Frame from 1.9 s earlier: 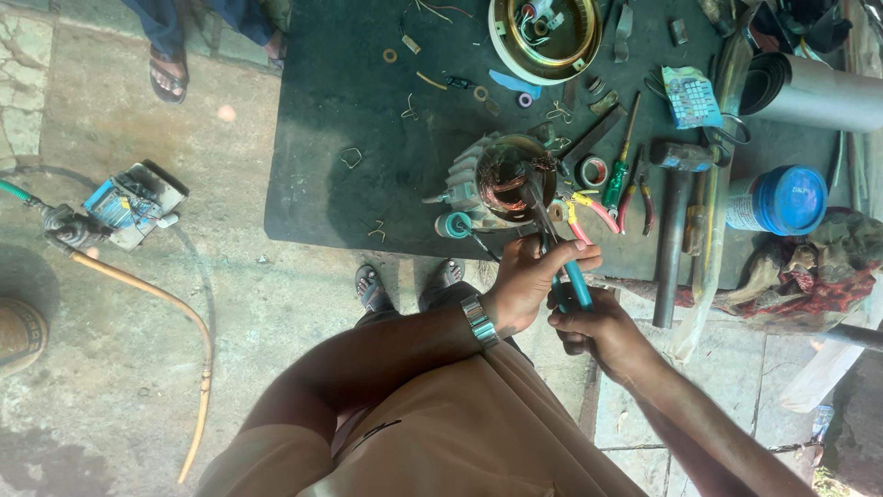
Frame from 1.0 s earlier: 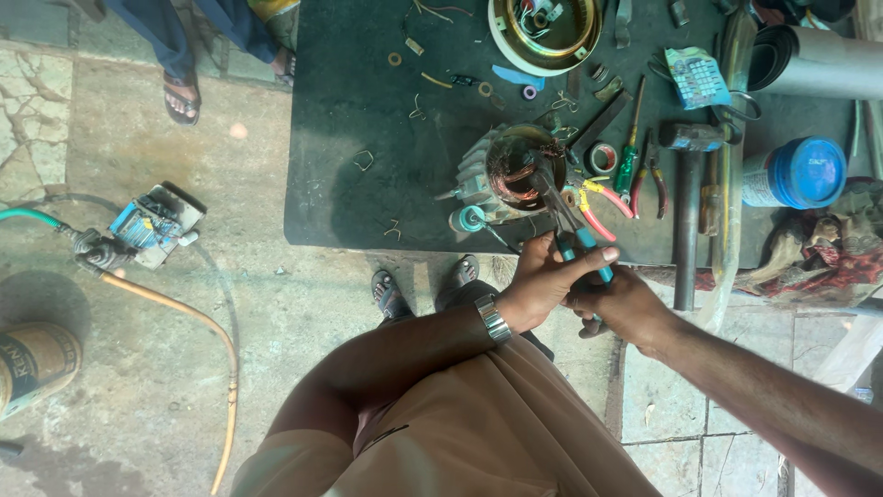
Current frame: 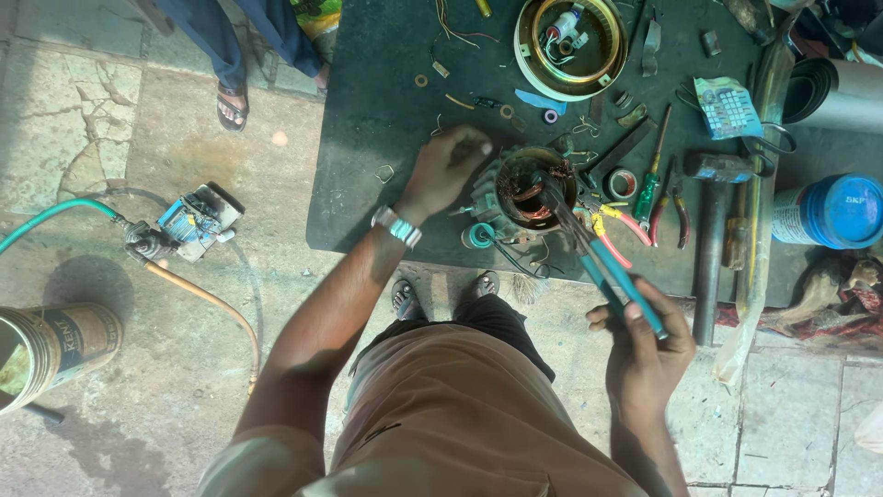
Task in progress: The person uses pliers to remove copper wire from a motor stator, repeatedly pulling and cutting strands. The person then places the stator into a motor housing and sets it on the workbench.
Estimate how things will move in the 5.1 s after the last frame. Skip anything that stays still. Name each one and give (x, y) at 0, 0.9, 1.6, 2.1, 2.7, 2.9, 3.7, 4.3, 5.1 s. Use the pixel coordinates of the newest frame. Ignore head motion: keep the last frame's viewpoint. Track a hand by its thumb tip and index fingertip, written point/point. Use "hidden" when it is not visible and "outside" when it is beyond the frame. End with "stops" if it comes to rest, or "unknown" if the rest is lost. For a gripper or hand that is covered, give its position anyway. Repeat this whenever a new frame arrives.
teal-handled cutting pliers: (590, 250) (524, 105) (594, 229) (567, 240) (569, 245) (567, 251) (575, 233) (567, 252) (576, 258)
left hand: (487, 146)/(487, 140) (500, 148)/(505, 141) (522, 151)/(520, 143) (528, 151)/(523, 143) (536, 153)/(534, 138) (536, 151)/(533, 139) (532, 147)/(526, 142) (532, 152)/(524, 138) (537, 154)/(541, 143)
right hand: (634, 306)/(637, 279) (493, 36)/(497, 24) (647, 252)/(648, 242) (556, 294)/(566, 304) (569, 310)/(564, 298) (565, 316)/(559, 291) (588, 283)/(603, 264) (573, 319)/(554, 284) (568, 308)/(564, 283)

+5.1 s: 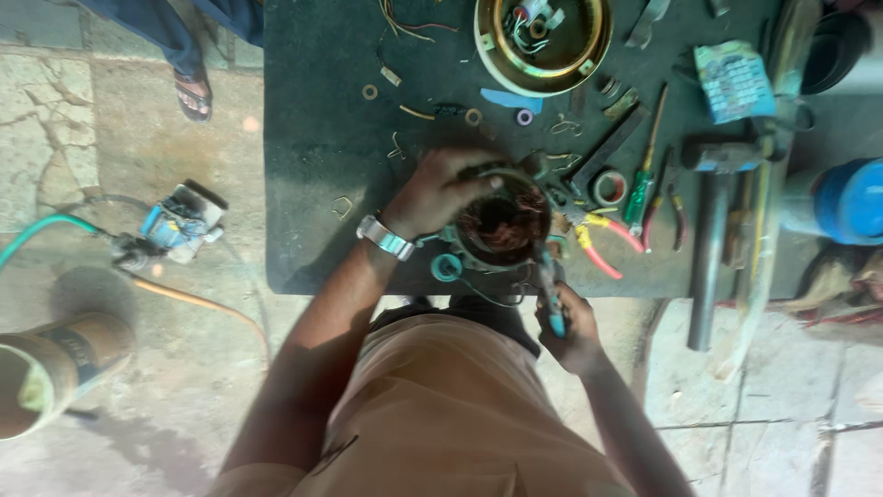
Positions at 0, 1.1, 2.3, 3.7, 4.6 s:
teal-handled cutting pliers: (548, 287) (611, 251) (702, 208) (629, 221) (629, 221)
finned motor stator with copper windings: (499, 218) (481, 212) (481, 212) (519, 229) (503, 235)
left hand: (497, 187)/(507, 167) (453, 206)/(455, 194) (632, 283)/(616, 252) (498, 249)/(481, 241) (480, 245)/(492, 194)
right hand: (539, 336)/(534, 312) (586, 276)/(579, 254) (720, 261)/(703, 201) (514, 271)/(516, 194) (523, 230)/(516, 208)

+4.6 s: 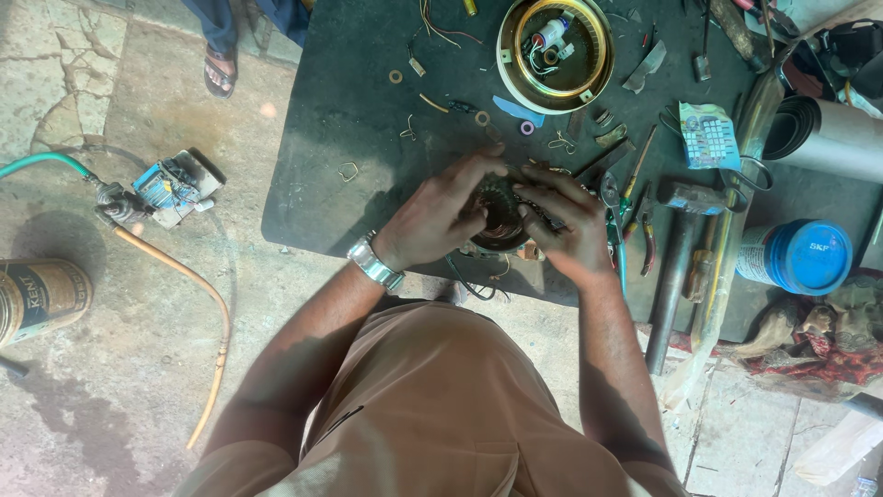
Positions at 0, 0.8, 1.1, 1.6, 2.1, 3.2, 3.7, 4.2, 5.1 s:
teal-handled cutting pliers: (615, 228) (615, 228) (615, 228) (615, 228) (615, 220) (616, 235) (601, 247) (559, 293) (513, 260)
finned motor stator with copper windings: (502, 213) (508, 202) (511, 203) (506, 205) (507, 203) (499, 199) (499, 196) (473, 194) (473, 194)
left hand: (481, 214)/(499, 164) (498, 201)/(481, 141) (490, 199)/(482, 134) (505, 205)/(486, 128) (515, 232)/(534, 123) (498, 226)/(502, 154) (509, 212)/(517, 145) (529, 292)/(525, 262) (501, 275)/(508, 295)
right hand: (521, 211)/(518, 187) (513, 200)/(525, 157) (521, 198)/(529, 159) (526, 209)/(544, 157) (638, 237)/(645, 211) (630, 264)/(634, 236) (611, 292)/(607, 270) (580, 352)/(584, 318) (538, 260)/(539, 239)

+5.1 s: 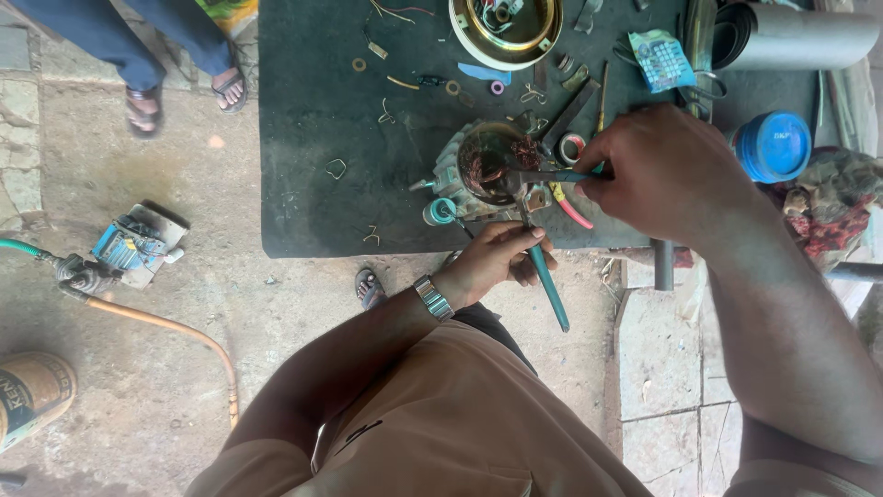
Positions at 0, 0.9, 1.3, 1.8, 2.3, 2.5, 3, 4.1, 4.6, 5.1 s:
teal-handled cutting pliers: (541, 214) (534, 224) (517, 207) (496, 194) (490, 207) (497, 203) (539, 200) (570, 191) (543, 234) (514, 243)
finned motor stator with copper windings: (488, 167) (488, 167) (488, 167) (488, 167) (488, 167) (488, 167) (476, 130) (481, 134) (474, 157) (462, 171)
left hand: (536, 231)/(547, 249) (524, 215)/(542, 242) (511, 203)/(538, 235) (480, 202)/(513, 205) (470, 175)/(502, 176) (466, 175)/(501, 179) (543, 211)/(540, 122) (550, 198)/(562, 148) (448, 94)/(456, 89) (478, 121)/(483, 127)
right hand: (589, 191)/(582, 171) (551, 218)/(557, 209) (546, 242)/(547, 203) (507, 243)/(513, 199) (464, 305)/(526, 254) (474, 278)/(526, 241) (564, 237)/(605, 163) (641, 193)/(598, 206) (573, 259)/(565, 227) (531, 287)/(510, 264)

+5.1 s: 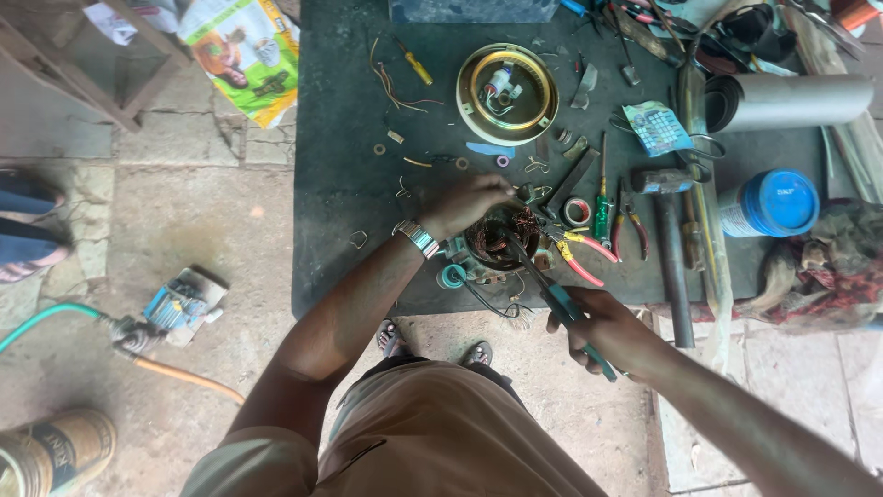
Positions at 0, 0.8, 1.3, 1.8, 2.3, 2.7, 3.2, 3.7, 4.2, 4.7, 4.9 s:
teal-handled cutting pliers: (555, 300) (548, 312) (579, 325) (584, 297) (590, 314) (637, 293) (622, 252) (629, 237) (589, 226) (587, 238) (587, 238)
finned motor stator with copper windings: (501, 236) (503, 248) (506, 238) (499, 251) (492, 226) (492, 226) (492, 226) (492, 226) (531, 232) (529, 244) (526, 248)
left hand: (512, 193)/(515, 198) (527, 222)/(516, 214) (523, 202)/(519, 198) (518, 221)/(510, 216) (489, 174)/(486, 172) (586, 294)/(563, 305) (551, 271)/(558, 294) (581, 256)/(565, 253) (528, 263)/(522, 202) (513, 265)/(516, 195) (506, 259)/(522, 202)
right hand: (575, 340)/(552, 319) (561, 360)/(542, 335) (554, 355)/(558, 328) (574, 309)/(559, 315) (556, 326)/(549, 313) (575, 313)/(573, 294) (621, 299)/(598, 267) (632, 265)/(623, 263) (603, 250)/(605, 221) (531, 263)/(537, 191) (522, 255)/(531, 185)

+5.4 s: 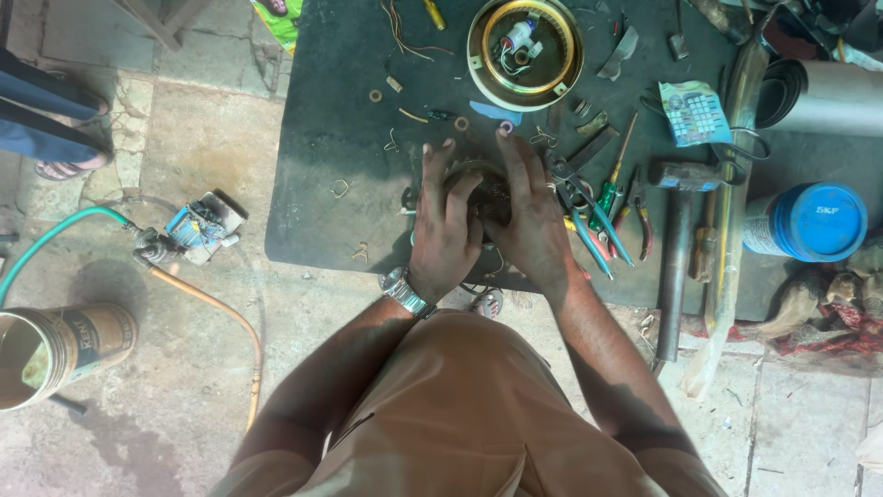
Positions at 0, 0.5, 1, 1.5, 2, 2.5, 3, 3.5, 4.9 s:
left hand: (467, 214)/(473, 173) (468, 211)/(455, 175) (475, 204)/(449, 140) (473, 198)/(441, 135) (489, 225)/(452, 135) (476, 195)/(465, 127) (497, 208)/(464, 132) (468, 193)/(473, 184) (422, 209)/(424, 204)
right hand: (484, 219)/(505, 131) (497, 207)/(505, 154) (483, 201)/(517, 129) (504, 197)/(528, 148) (500, 216)/(541, 145) (503, 189)/(533, 135) (504, 193)/(522, 141) (502, 195)/(519, 147) (501, 196)/(534, 144)

